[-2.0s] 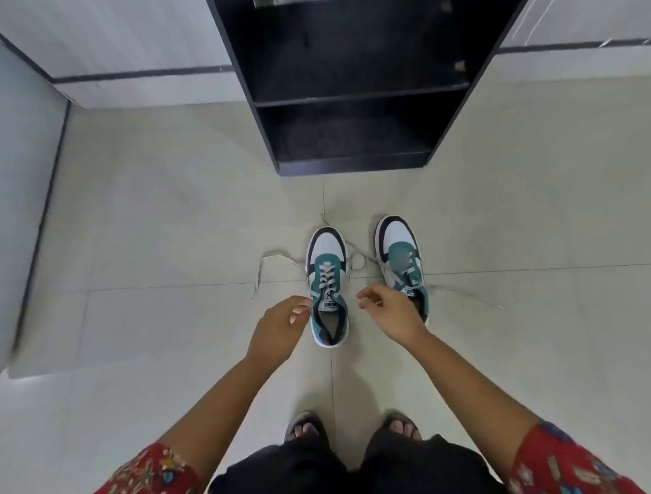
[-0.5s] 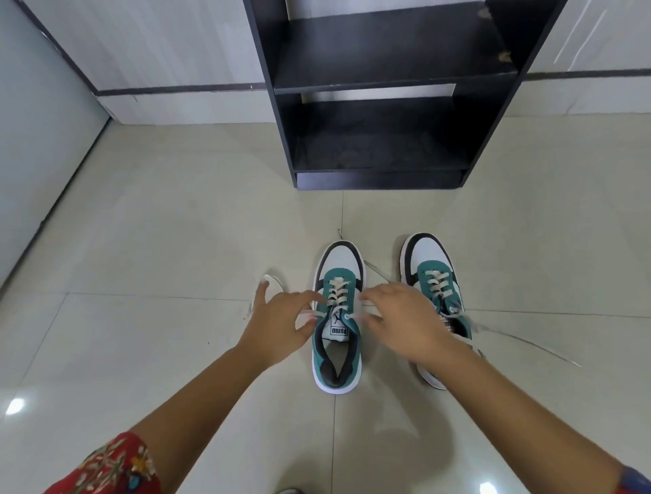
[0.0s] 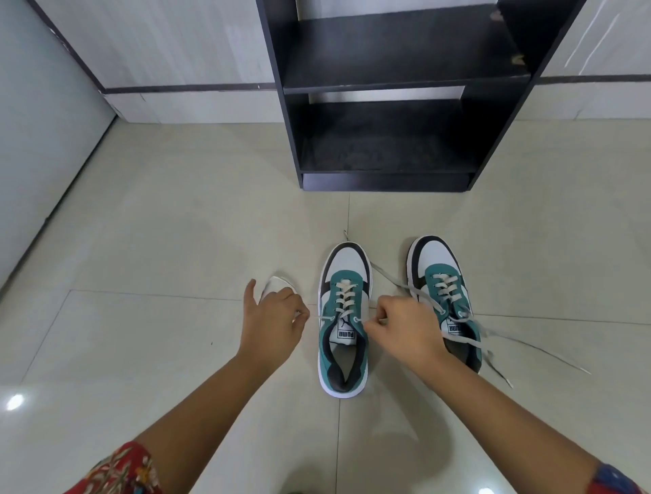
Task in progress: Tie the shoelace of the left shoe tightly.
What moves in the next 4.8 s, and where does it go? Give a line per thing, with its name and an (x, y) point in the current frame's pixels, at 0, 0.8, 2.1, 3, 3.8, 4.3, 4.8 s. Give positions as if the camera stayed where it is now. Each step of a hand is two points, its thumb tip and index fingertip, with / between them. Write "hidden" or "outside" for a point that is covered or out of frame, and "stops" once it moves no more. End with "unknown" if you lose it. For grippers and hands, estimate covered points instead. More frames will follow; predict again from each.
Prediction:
left hand: (302, 309)/(303, 315) (314, 317)/(317, 323) (353, 268)/(360, 266) (343, 275)/(348, 288) (295, 316)/(299, 306) (325, 308)/(325, 309) (331, 313)/(335, 308)
right hand: (371, 318)/(381, 325) (364, 327)/(370, 339) (353, 252)/(353, 274) (341, 306)/(344, 296) (416, 321)/(416, 302) (373, 320)/(378, 333) (363, 328)/(364, 327)

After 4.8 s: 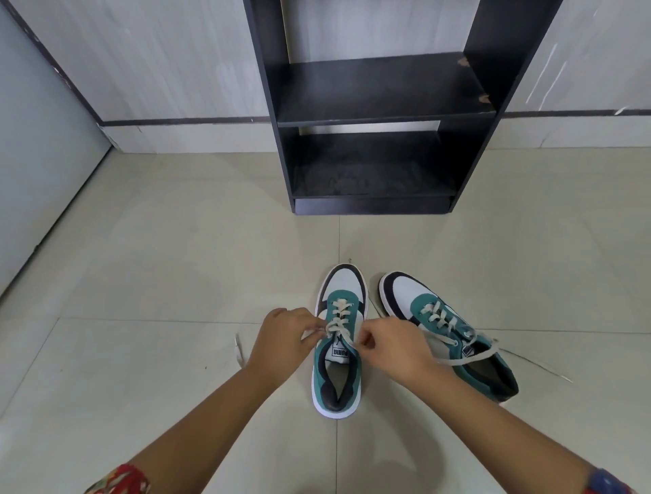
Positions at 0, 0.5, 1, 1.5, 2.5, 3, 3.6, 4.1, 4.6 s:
left hand: (326, 327)/(330, 323) (316, 322)/(322, 321) (305, 325)/(307, 331) (313, 335)/(309, 343) (295, 292)/(304, 318) (330, 315)/(347, 320) (338, 318)/(335, 318) (342, 316)/(336, 317) (325, 335)/(331, 328)
right hand: (358, 341)/(359, 341) (361, 330)/(363, 336) (387, 349)/(384, 345) (375, 351)/(375, 347) (357, 306)/(346, 328) (353, 320)/(353, 308) (346, 320)/(341, 320) (349, 307)/(346, 315) (341, 310)/(335, 319)

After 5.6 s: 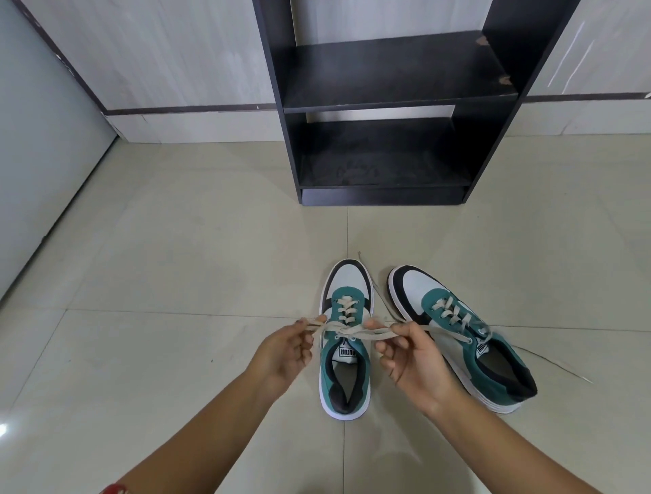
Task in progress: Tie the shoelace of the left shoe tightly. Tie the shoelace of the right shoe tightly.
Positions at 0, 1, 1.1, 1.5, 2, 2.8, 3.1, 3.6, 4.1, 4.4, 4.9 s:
teal, white and black sneaker: (346, 339) (349, 342) (348, 341) (318, 325) (316, 311) stops
teal, white and black sneaker: (462, 337) (462, 337) (462, 337) (462, 337) (457, 326) (441, 333) stops
left hand: (310, 323)/(323, 322) (321, 326)/(310, 324) (349, 351)/(320, 319) (309, 340)/(293, 298) (385, 345)/(395, 329) (420, 334)/(432, 307) (407, 314)/(387, 312) (399, 303)/(399, 305) (413, 313)/(410, 317) (392, 317)/(389, 321) (406, 319)/(399, 324)
right hand: (390, 328)/(409, 346) (380, 341)/(385, 348) (359, 368)/(369, 339) (324, 351)/(331, 313) (476, 343)/(457, 311) (454, 350)/(463, 339) (497, 367)/(499, 351) (473, 341)/(478, 345) (461, 331)/(468, 342) (474, 339)/(481, 351) (466, 339)/(475, 352)

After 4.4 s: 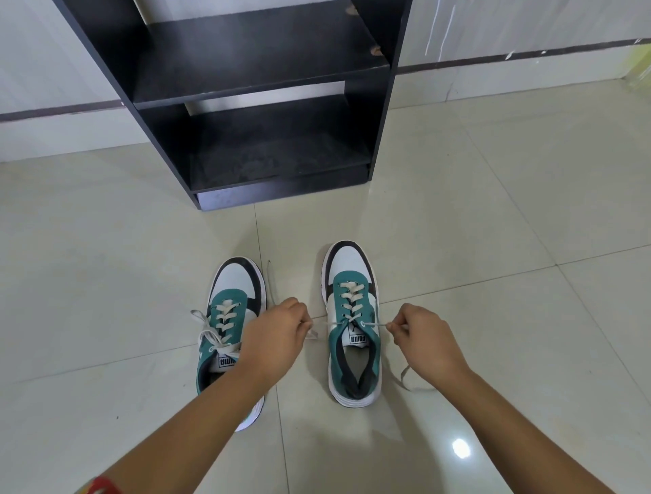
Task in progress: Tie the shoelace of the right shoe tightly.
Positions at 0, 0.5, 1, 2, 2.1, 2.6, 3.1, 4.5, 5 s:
left hand: (309, 317)/(307, 323) (320, 318)/(316, 323) (341, 306)/(336, 307) (342, 309)/(334, 310) (334, 307)/(334, 304) (348, 289)/(345, 296) (347, 290)/(338, 317) (326, 312)/(328, 312) (345, 325)/(348, 315)
right hand: (391, 320)/(398, 330) (380, 324)/(392, 334) (361, 317)/(364, 316) (367, 310)/(370, 313) (372, 303)/(368, 314) (343, 313)/(336, 317) (349, 322)/(348, 299) (382, 318)/(389, 324) (369, 330)/(373, 328)

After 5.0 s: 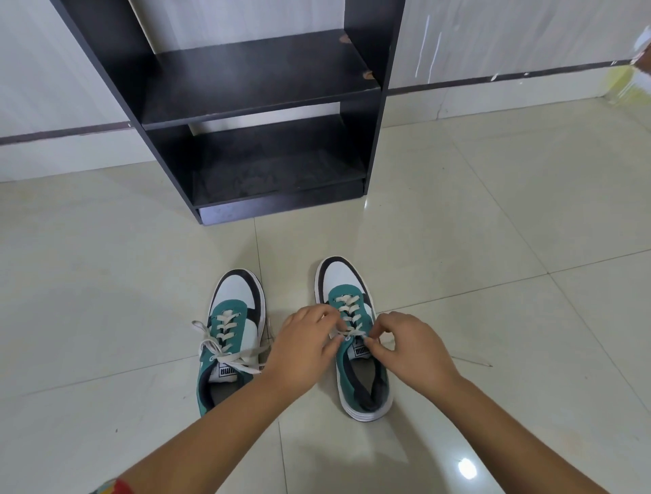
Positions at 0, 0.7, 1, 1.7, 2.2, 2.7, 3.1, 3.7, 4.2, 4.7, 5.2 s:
left hand: (343, 332)/(346, 322) (328, 340)/(330, 337) (323, 332)/(325, 336) (325, 301)/(335, 321) (347, 320)/(360, 310) (345, 318)/(347, 321) (344, 327)/(347, 323) (345, 324)/(335, 321) (320, 315)/(314, 320) (313, 321)/(315, 327) (320, 340)/(317, 341)
right hand: (367, 336)/(371, 335) (373, 328)/(371, 335) (380, 333)/(374, 344) (379, 310)/(368, 326) (363, 321)/(363, 311) (357, 317)/(355, 322) (357, 315)/(361, 324) (369, 303)/(368, 334) (379, 338)/(397, 358) (404, 340)/(414, 349) (407, 345)/(408, 356)

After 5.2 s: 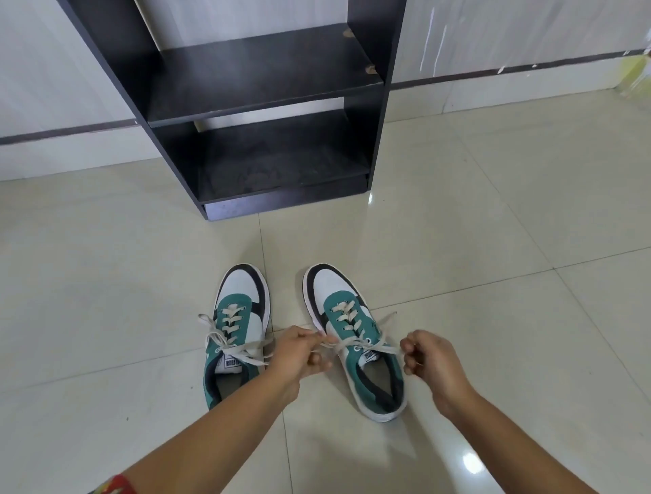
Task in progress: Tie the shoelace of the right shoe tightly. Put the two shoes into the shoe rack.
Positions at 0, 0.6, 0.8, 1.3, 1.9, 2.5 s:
teal, white and black sneaker: (236, 336) (235, 345) (234, 349) (240, 317) hidden outside
teal, white and black sneaker: (355, 341) (349, 346) (351, 345) (328, 293) outside outside
left hand: (322, 333)/(319, 334) (259, 413)/(230, 380) (252, 421)/(242, 398) (256, 406)/(230, 411) unknown
right hand: (408, 339)/(408, 349) (372, 414)/(370, 375) (363, 418)/(371, 413) (338, 372)/(363, 381) outside outside

